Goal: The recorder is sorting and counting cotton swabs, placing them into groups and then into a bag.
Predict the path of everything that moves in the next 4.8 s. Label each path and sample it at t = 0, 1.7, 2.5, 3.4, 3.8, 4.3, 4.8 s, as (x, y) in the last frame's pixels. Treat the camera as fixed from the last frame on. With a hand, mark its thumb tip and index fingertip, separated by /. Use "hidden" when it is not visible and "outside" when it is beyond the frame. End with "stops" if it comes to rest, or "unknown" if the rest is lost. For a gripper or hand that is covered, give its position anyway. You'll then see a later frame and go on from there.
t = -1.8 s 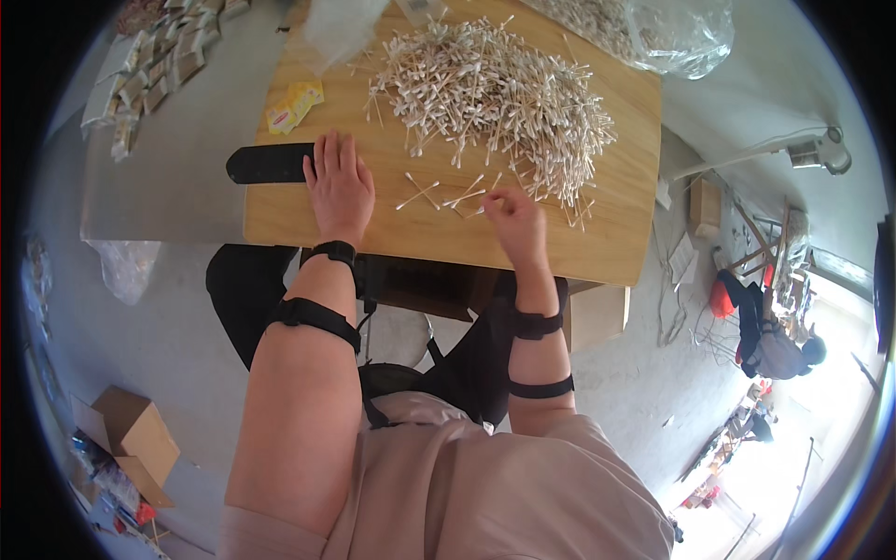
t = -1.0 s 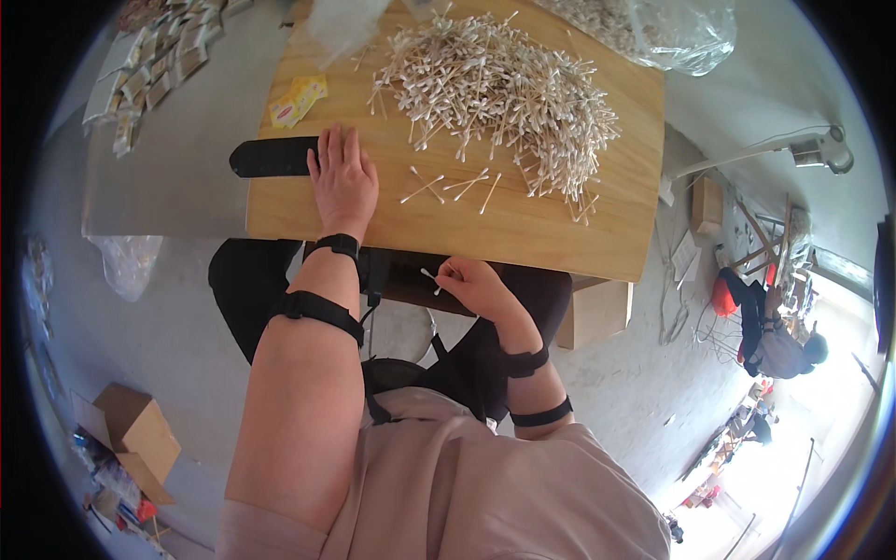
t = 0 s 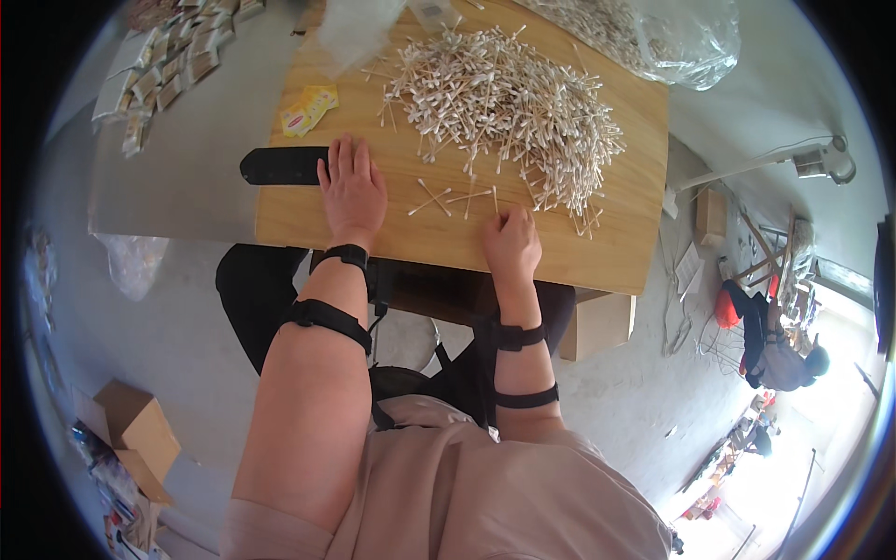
wooden cotton swab: hidden hidden hidden hidden hidden (502, 30) (475, 144)
right hand: (494, 218)/(505, 220) (383, 127)/(388, 124) (457, 147)/(447, 153) (427, 54)/(432, 51) (453, 52)/(457, 49) (479, 18)/(467, 8) (432, 53)/(433, 51)

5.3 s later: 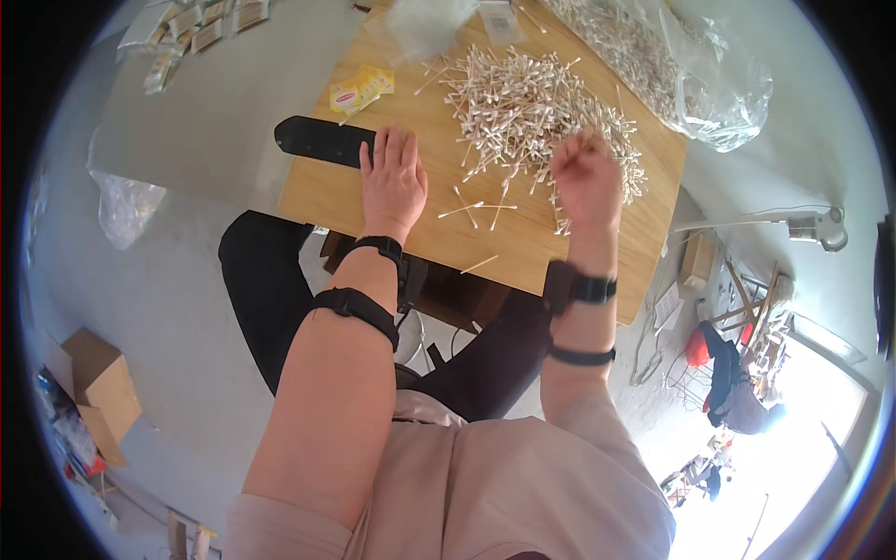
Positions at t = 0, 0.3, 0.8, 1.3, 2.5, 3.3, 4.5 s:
small bunch of cotton swabs: hidden hidden hidden hidden (565, 180) hidden (555, 133)
right hand: (582, 151)/(585, 143) (486, 273)/(491, 268) (459, 289)/(464, 277) (561, 132)/(562, 131) (569, 157)/(571, 150) (552, 120)/(550, 110) (556, 132)/(557, 137)

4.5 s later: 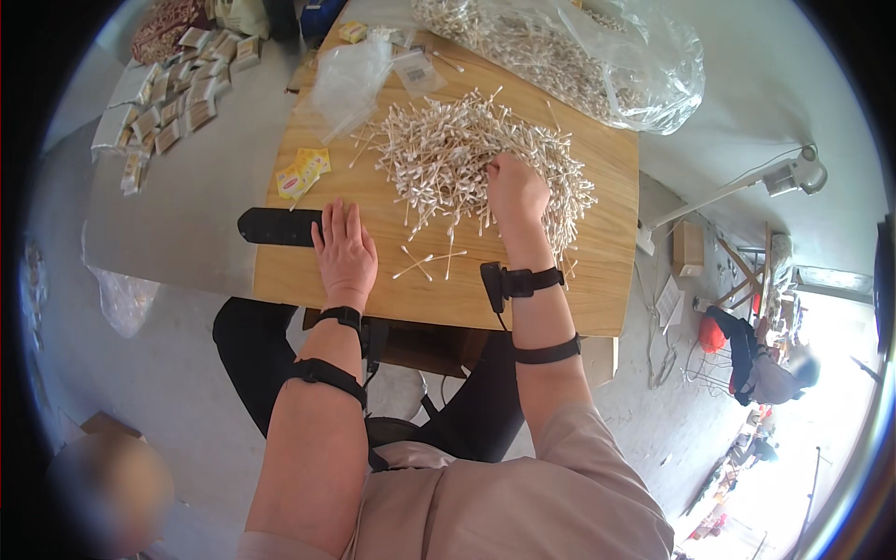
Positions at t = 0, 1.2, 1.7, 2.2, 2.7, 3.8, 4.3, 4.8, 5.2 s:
small bunch of cotton swabs: (493, 168) (515, 197) (500, 160) (518, 195) (464, 154) (482, 216) (448, 175) (435, 172) (471, 206)
right hand: (492, 167)/(496, 172) (535, 168)/(526, 166) (496, 148)/(494, 151) (535, 161)/(525, 165) (452, 155)/(453, 150) (511, 176)/(498, 182) (438, 173)/(446, 166) (430, 180)/(435, 169) (480, 165)/(468, 165)

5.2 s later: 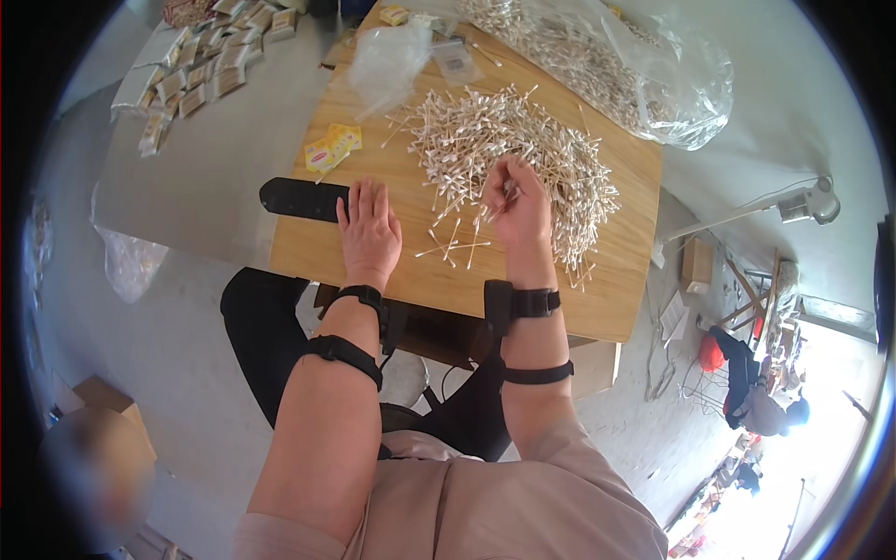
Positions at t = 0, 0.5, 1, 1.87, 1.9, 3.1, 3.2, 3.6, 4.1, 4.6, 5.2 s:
small bunch of cotton swabs: (501, 200) (497, 213) (492, 225) (462, 278) (462, 278) (411, 320) (407, 317) hidden hidden hidden hidden
right hand: (514, 160)/(503, 159) (469, 160)/(471, 163) (481, 202)/(479, 199) (479, 259)/(469, 255) (480, 259)/(469, 255) (411, 327)/(412, 322) (411, 329)/(415, 321) (425, 341)/(424, 332) (482, 177)/(484, 172) (478, 167)/(477, 168) (526, 194)/(530, 191)

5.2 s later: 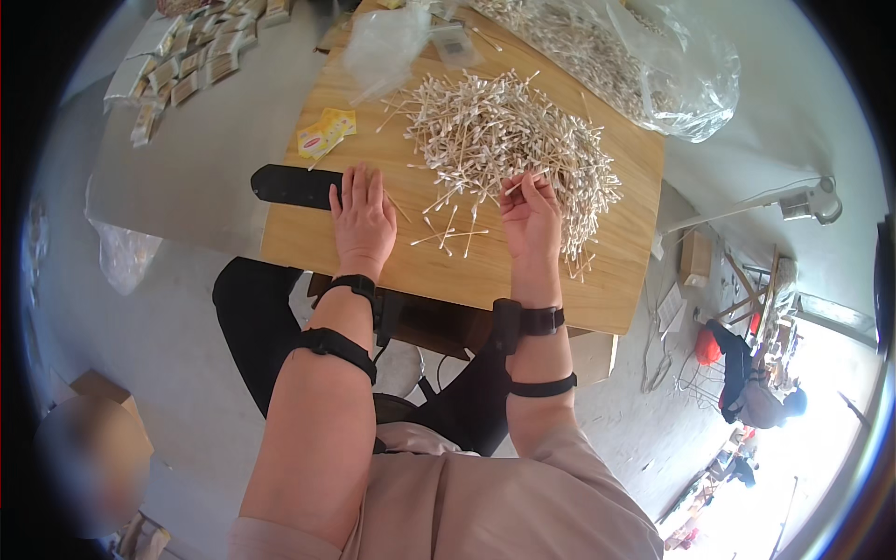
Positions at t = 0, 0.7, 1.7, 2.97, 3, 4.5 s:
small bunch of cotton swabs: (519, 188) (399, 204) (477, 214) (459, 189) (460, 191) (504, 218)
right hand: (526, 179)/(530, 176) (402, 209)/(412, 203) (480, 185)/(476, 183) (452, 184)/(460, 181) (453, 185)/(461, 182) (513, 201)/(506, 198)

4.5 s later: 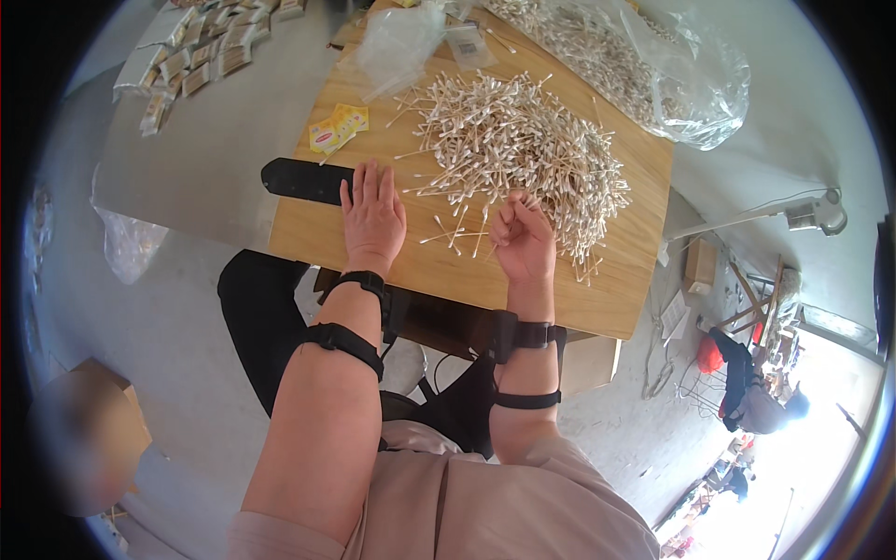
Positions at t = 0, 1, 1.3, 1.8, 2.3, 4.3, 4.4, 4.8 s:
small bunch of cotton swabs: (514, 220) (518, 199) (521, 247) (492, 191) (478, 139) (491, 201) (493, 203) (531, 233)
right hand: (523, 203)/(516, 200) (503, 189)/(503, 189) (530, 231)/(528, 221) (478, 187)/(482, 186) (478, 141)/(486, 144) (495, 167)/(478, 165) (489, 164)/(473, 157) (533, 200)/(525, 193)

